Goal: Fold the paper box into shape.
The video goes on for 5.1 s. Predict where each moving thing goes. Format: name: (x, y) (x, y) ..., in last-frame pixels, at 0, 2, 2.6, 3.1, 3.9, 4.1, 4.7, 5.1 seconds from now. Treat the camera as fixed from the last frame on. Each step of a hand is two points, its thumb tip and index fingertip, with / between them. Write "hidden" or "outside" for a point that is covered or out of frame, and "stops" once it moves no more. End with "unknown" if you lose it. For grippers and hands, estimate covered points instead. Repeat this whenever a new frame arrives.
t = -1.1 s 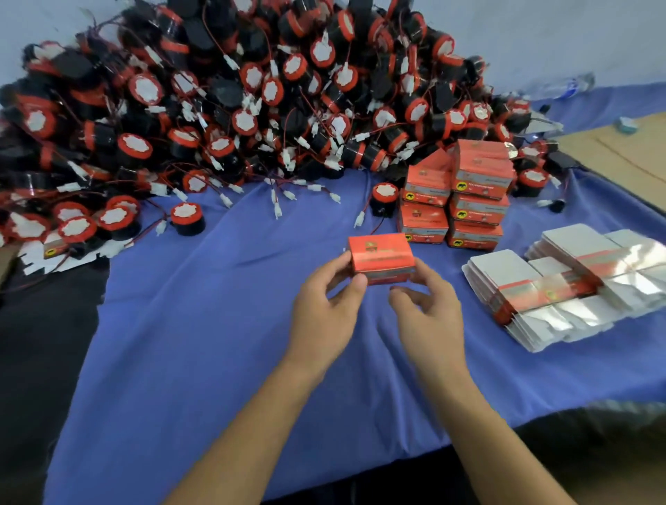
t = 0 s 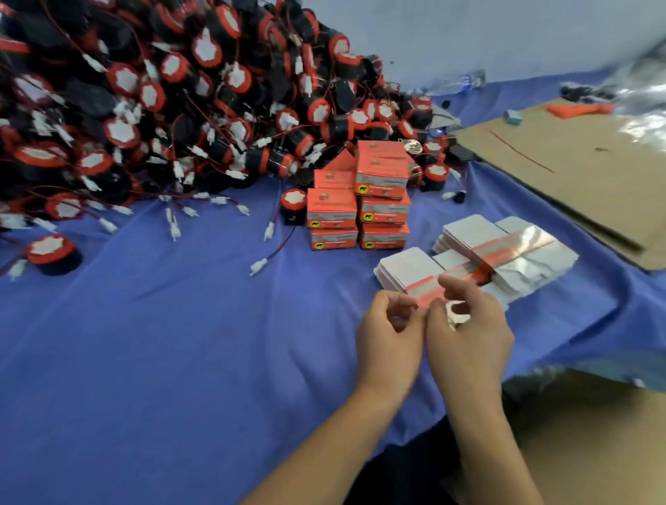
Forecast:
red paper box with white flaps: (429, 285) (128, 445) (137, 410) (134, 436) (154, 462) (125, 447) (171, 454) (142, 499)
left hand: (421, 310)/(414, 307) (62, 432)/(162, 409) (65, 435)/(31, 420) (80, 442)/(70, 417) outside/(94, 446) outside/(21, 468) (55, 487)/(102, 426) outside/(78, 420)
right hand: (440, 300)/(439, 275) outside/(16, 428) (163, 400)/(145, 389) (105, 454)/(113, 403) outside/(152, 354) (130, 502)/(172, 366) (188, 402)/(141, 429) outside/(104, 463)

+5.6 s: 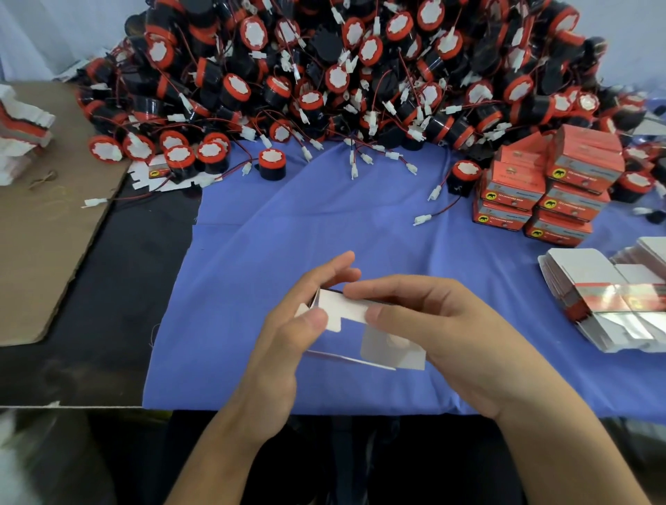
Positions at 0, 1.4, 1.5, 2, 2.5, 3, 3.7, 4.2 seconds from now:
red paper box with white flaps: (360, 331) (343, 314) (347, 312) (368, 310) (379, 305) (366, 299) (383, 306) (397, 310)
left hand: (326, 313)/(357, 262) (332, 299)/(364, 295) (330, 300)/(363, 292) (348, 295)/(377, 260) (370, 315)/(384, 269) (336, 288)/(341, 261) (349, 307)/(363, 275) (362, 328)/(380, 305)
right hand: (362, 313)/(346, 294) (385, 311)/(379, 311) (401, 317)/(369, 301) (378, 318)/(402, 265) (378, 316)/(417, 267) (388, 320)/(432, 259) (376, 322)/(421, 254) (375, 333)/(427, 259)

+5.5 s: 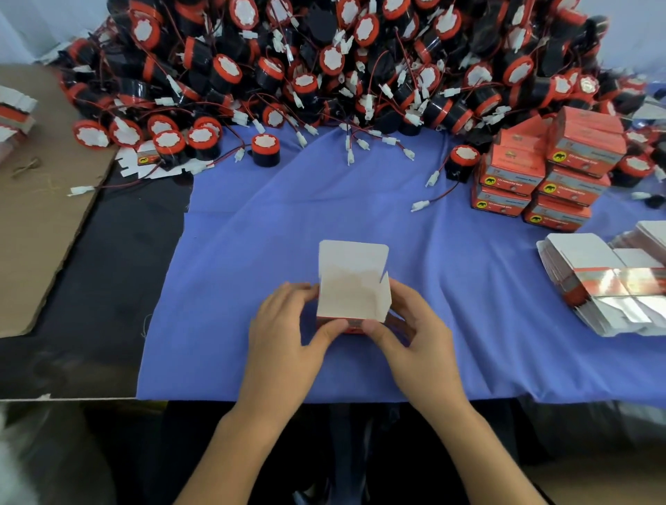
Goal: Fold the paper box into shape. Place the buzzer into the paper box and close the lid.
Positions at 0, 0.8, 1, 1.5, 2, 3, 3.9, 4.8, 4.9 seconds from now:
red paper box with white flaps: (353, 297) (357, 301) (357, 301) (357, 301) (357, 301) (376, 309) (353, 282) (359, 288) (360, 289)
red and black buzzer: (265, 149) (265, 149) (265, 149) (254, 153) (291, 164) (370, 292) (359, 287) (357, 295) (357, 295)
left hand: (348, 318)/(327, 289) (263, 211)/(263, 193) (267, 169)/(273, 145) (266, 161)/(237, 143) (314, 183)/(283, 141) (373, 313)/(369, 264) (366, 309)/(342, 287) (379, 307)/(350, 273) (379, 308)/(352, 273)
right hand: (363, 320)/(373, 278) (360, 187)/(341, 186) (301, 164)/(297, 147) (277, 166)/(260, 149) (343, 142)/(334, 146) (381, 248)/(392, 259) (388, 245)/(393, 252) (371, 259)/(366, 256) (372, 257)/(369, 255)

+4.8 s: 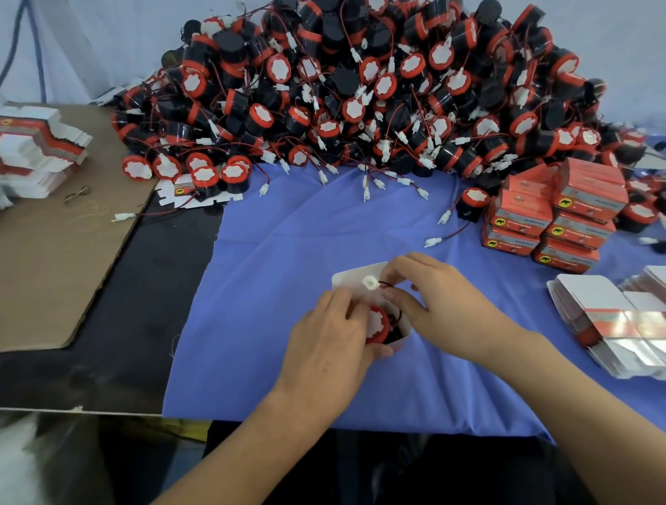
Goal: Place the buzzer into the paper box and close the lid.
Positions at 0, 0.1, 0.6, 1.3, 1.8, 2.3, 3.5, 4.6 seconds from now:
red paper box with white flaps: (377, 318) (378, 319) (371, 323) (362, 317) (362, 316) (362, 318) (366, 324) (362, 327)
red and black buzzer: (377, 325) (377, 324) (363, 330) (357, 326) (358, 330) (354, 326) (367, 324) hidden
left hand: (398, 337)/(369, 303) (398, 338)/(371, 303) (373, 345)/(368, 328) (324, 312)/(308, 287) (329, 310)/(338, 265) (347, 334)/(351, 302) (347, 322)/(345, 313) (355, 345)/(350, 312)
right hand: (390, 291)/(385, 288) (391, 289)/(388, 287) (374, 301)/(375, 304) (365, 315)/(355, 313) (376, 321)/(354, 306) (369, 316)/(363, 313) (394, 309)/(391, 313) (379, 336)/(374, 305)

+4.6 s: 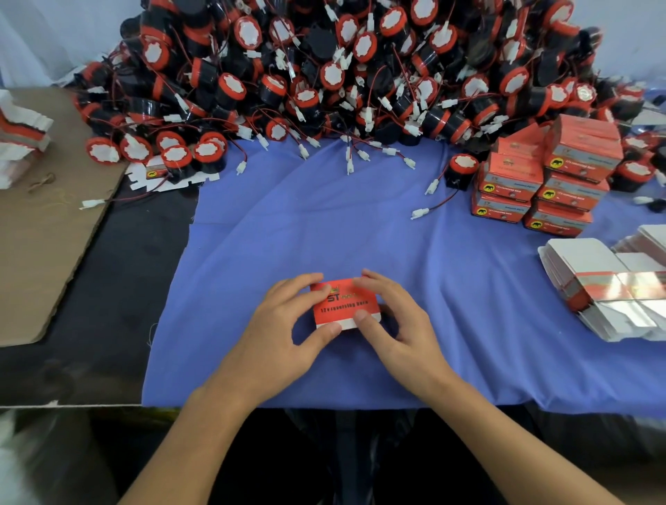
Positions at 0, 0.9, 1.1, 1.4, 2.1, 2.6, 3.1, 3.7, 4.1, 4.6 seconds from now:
red paper box with white flaps: (346, 304) (345, 307) (345, 309) (341, 305) (342, 301) (341, 303) (341, 302) (342, 301) (343, 302) (445, 235)
left hand: (337, 322)/(331, 289) (343, 316)/(343, 292) (340, 305)/(342, 289) (336, 314)/(334, 292) (329, 315)/(329, 301) (318, 317)/(330, 313) (316, 327)/(319, 325) (305, 326)/(319, 324) (329, 318)/(323, 305) (418, 263)/(421, 228)
right hand: (362, 312)/(356, 280) (359, 306)/(351, 284) (356, 305)/(349, 282) (362, 309)/(347, 283) (369, 309)/(362, 294) (367, 311)/(361, 297) (367, 311)/(360, 295) (371, 313)/(363, 297) (367, 315)/(363, 294) (461, 262)/(471, 229)

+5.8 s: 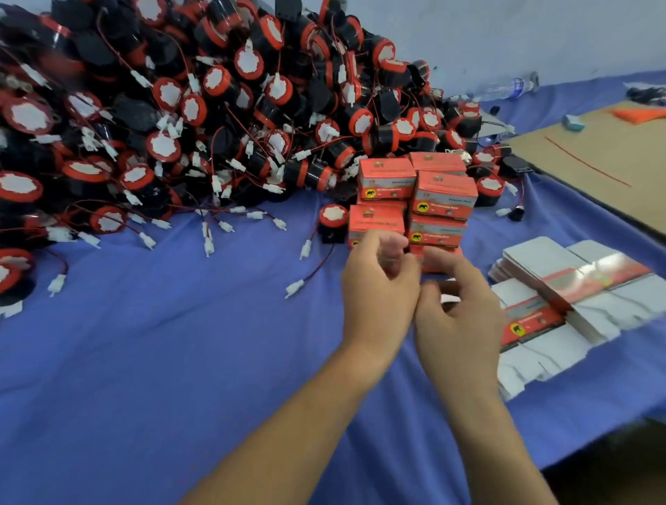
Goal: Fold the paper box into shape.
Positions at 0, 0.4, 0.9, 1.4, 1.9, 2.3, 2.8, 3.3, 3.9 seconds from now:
red and white folding paper box: (517, 328) (508, 329) (516, 325) (388, 365) (248, 469) (238, 457) outside outside outside
left hand: (406, 260)/(407, 248) (498, 370)/(484, 354) (506, 367)/(492, 341) (351, 452)/(358, 382) outside/(207, 455) outside outside outside outside
right hand: (431, 281)/(422, 249) (511, 379)/(531, 365) (520, 376)/(541, 364) (409, 424)/(414, 345) outside/(219, 499) (207, 455)/(182, 439) (196, 471)/(161, 437) outside outside

